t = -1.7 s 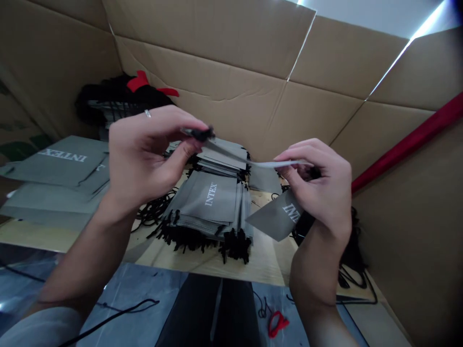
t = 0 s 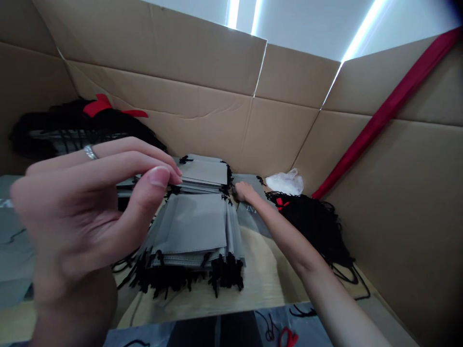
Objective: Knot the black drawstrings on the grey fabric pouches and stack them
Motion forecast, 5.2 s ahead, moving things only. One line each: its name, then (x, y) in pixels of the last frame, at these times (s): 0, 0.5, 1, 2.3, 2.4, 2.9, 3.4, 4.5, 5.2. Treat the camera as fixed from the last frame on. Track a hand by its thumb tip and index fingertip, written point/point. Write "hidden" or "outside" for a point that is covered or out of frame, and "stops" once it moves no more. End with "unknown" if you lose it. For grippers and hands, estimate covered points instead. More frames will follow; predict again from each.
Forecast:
grey INTEX drawstring pouch: (250, 216) (275, 198) (290, 248) (248, 221) (244, 220) (239, 222) (240, 229) (249, 247) (241, 235)
grey INTEX drawstring pouch: (249, 184) (269, 162) (241, 196) (224, 202) (221, 200) (215, 195) (215, 206) (206, 219) (210, 205)
left hand: (160, 166)/(171, 185) (231, 183)/(213, 148) (229, 186)/(230, 182) (235, 189)/(232, 208) (232, 188)/(229, 208) (227, 190)/(233, 182) (222, 207)/(232, 205) (225, 209)/(228, 204) unknown
right hand: (231, 200)/(234, 192) (312, 143)/(304, 153) (288, 185)/(289, 191) (245, 190)/(242, 185) (242, 190)/(238, 184) (242, 190)/(240, 185) (242, 199)/(236, 197) (235, 212)/(233, 207) (236, 200)/(233, 204)

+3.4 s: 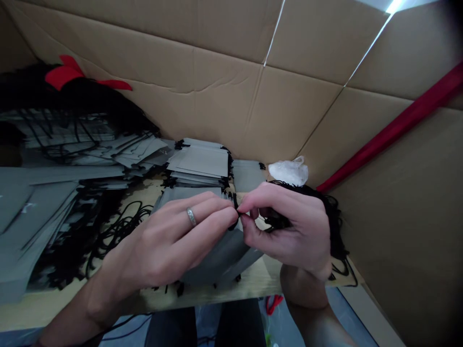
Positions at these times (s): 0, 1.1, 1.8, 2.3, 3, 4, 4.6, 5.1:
grey INTEX drawstring pouch: (245, 261) (254, 282) (244, 262) (246, 275) (245, 270) (237, 274) (233, 263) (236, 274)
grey INTEX drawstring pouch: (213, 258) (203, 275) (210, 262) (207, 271) (203, 270) (202, 282) (202, 273) (206, 277)
right hand: (247, 216)/(240, 219) (238, 231)/(236, 227) (240, 214)/(236, 221) (240, 225)/(236, 228) (240, 220)/(237, 216) (239, 229)/(235, 230) (239, 215)/(235, 217) (241, 226)/(239, 233)

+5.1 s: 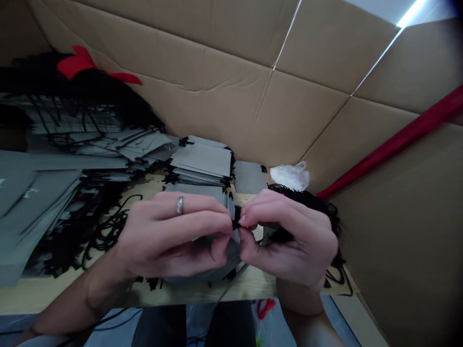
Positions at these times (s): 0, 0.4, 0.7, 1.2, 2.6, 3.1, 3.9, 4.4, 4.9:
grey INTEX drawstring pouch: (237, 272) (238, 247) (263, 227) (253, 272) (257, 271) (258, 271) (250, 240) (245, 250) (242, 254)
grey INTEX drawstring pouch: (204, 274) (195, 266) (216, 243) (219, 243) (206, 256) (198, 283) (208, 256) (205, 269) (204, 278)
left hand: (231, 233)/(230, 237) (237, 221)/(240, 206) (235, 202)/(241, 194) (234, 207)/(243, 197) (236, 213)/(234, 223) (235, 224)/(234, 244) (235, 203)/(231, 214) (227, 206)/(240, 211) (226, 208)/(240, 214)
right hand: (243, 225)/(243, 231) (246, 206)/(246, 209) (246, 205)/(249, 198) (238, 205)/(244, 201) (230, 220)/(238, 209) (236, 232)/(240, 217) (246, 200)/(244, 202) (246, 209)/(247, 206) (242, 212)/(247, 209)

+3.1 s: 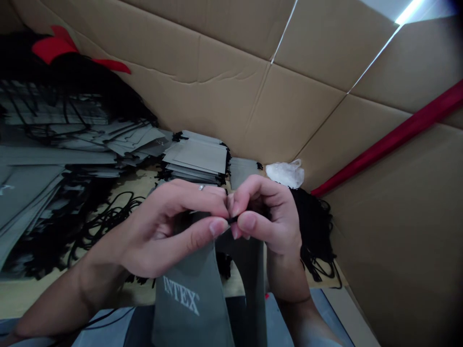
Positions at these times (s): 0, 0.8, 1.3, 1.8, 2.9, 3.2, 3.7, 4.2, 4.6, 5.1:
grey INTEX drawstring pouch: (252, 275) (244, 241) (239, 251) (236, 255) (247, 270) (250, 283) (246, 254) (248, 256) (247, 257) (249, 267)
grey INTEX drawstring pouch: (188, 289) (200, 258) (197, 272) (195, 282) (181, 292) (180, 302) (186, 278) (192, 275) (191, 278) (189, 288)
left hand: (229, 224)/(228, 245) (230, 202)/(225, 213) (221, 205)/(234, 210) (220, 208)/(234, 214) (235, 230)/(220, 254) (229, 240)/(194, 261) (222, 206)/(214, 227) (222, 212)/(216, 230) (231, 215)/(219, 235) (231, 222)/(214, 245)
right hand: (230, 234)/(235, 217) (241, 199)/(239, 201) (241, 208)/(242, 205) (236, 211)/(242, 209) (218, 248)/(234, 228) (223, 261)/(237, 235) (227, 213)/(240, 186) (224, 216)/(237, 206) (226, 217)/(244, 225) (234, 246)/(243, 214)

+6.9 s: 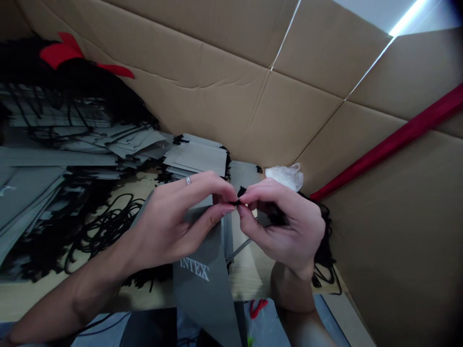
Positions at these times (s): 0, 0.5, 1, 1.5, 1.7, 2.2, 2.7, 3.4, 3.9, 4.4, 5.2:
grey INTEX drawstring pouch: (241, 247) (235, 256) (235, 254) (255, 277) (247, 274) (250, 285) (251, 296) (279, 262) (245, 247) (251, 254) (235, 232)
grey INTEX drawstring pouch: (201, 270) (190, 280) (188, 283) (178, 297) (180, 301) (158, 304) (166, 320) (200, 240) (188, 245) (185, 242) (186, 239)
left hand: (230, 211)/(236, 204) (213, 209)/(237, 217) (231, 207)/(229, 205) (237, 232)/(227, 253) (234, 235)/(211, 261) (228, 239)/(194, 257) (231, 248)/(209, 274) (226, 193)/(232, 191) (227, 194)/(234, 186) (216, 183)/(226, 171) (219, 181)/(227, 175)
right hand: (240, 208)/(239, 207) (235, 216)/(238, 212) (237, 211)/(241, 209) (225, 243)/(234, 230) (222, 254)/(233, 236) (226, 260)/(237, 231) (238, 271)/(244, 238) (360, 194)/(312, 217) (262, 189)/(241, 187) (258, 192)/(250, 186) (234, 186)/(242, 188)

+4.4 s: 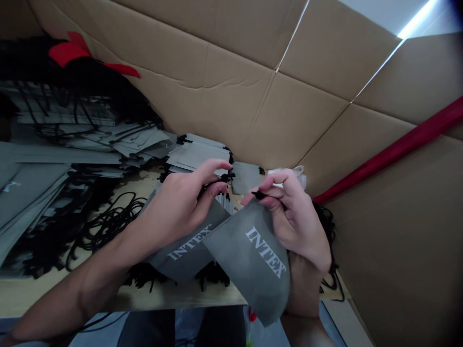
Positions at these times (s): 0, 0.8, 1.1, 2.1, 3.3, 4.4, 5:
grey INTEX drawstring pouch: (255, 258) (239, 234) (239, 232) (242, 232) (255, 263) (245, 243) (246, 236)
grey INTEX drawstring pouch: (188, 244) (190, 241) (188, 242) (190, 241) (204, 253) (190, 242) (195, 242)
left hand: (221, 184)/(231, 172) (224, 182)/(232, 177) (224, 186)/(234, 179) (223, 184)/(231, 177) (233, 199)/(245, 196) (226, 189)/(229, 188) (230, 190)/(235, 192)
right hand: (263, 195)/(255, 188) (239, 188)/(246, 190) (237, 192)/(260, 194) (241, 185)/(257, 191) (240, 193)/(244, 218) (246, 204)/(250, 208) (242, 196)/(254, 204)

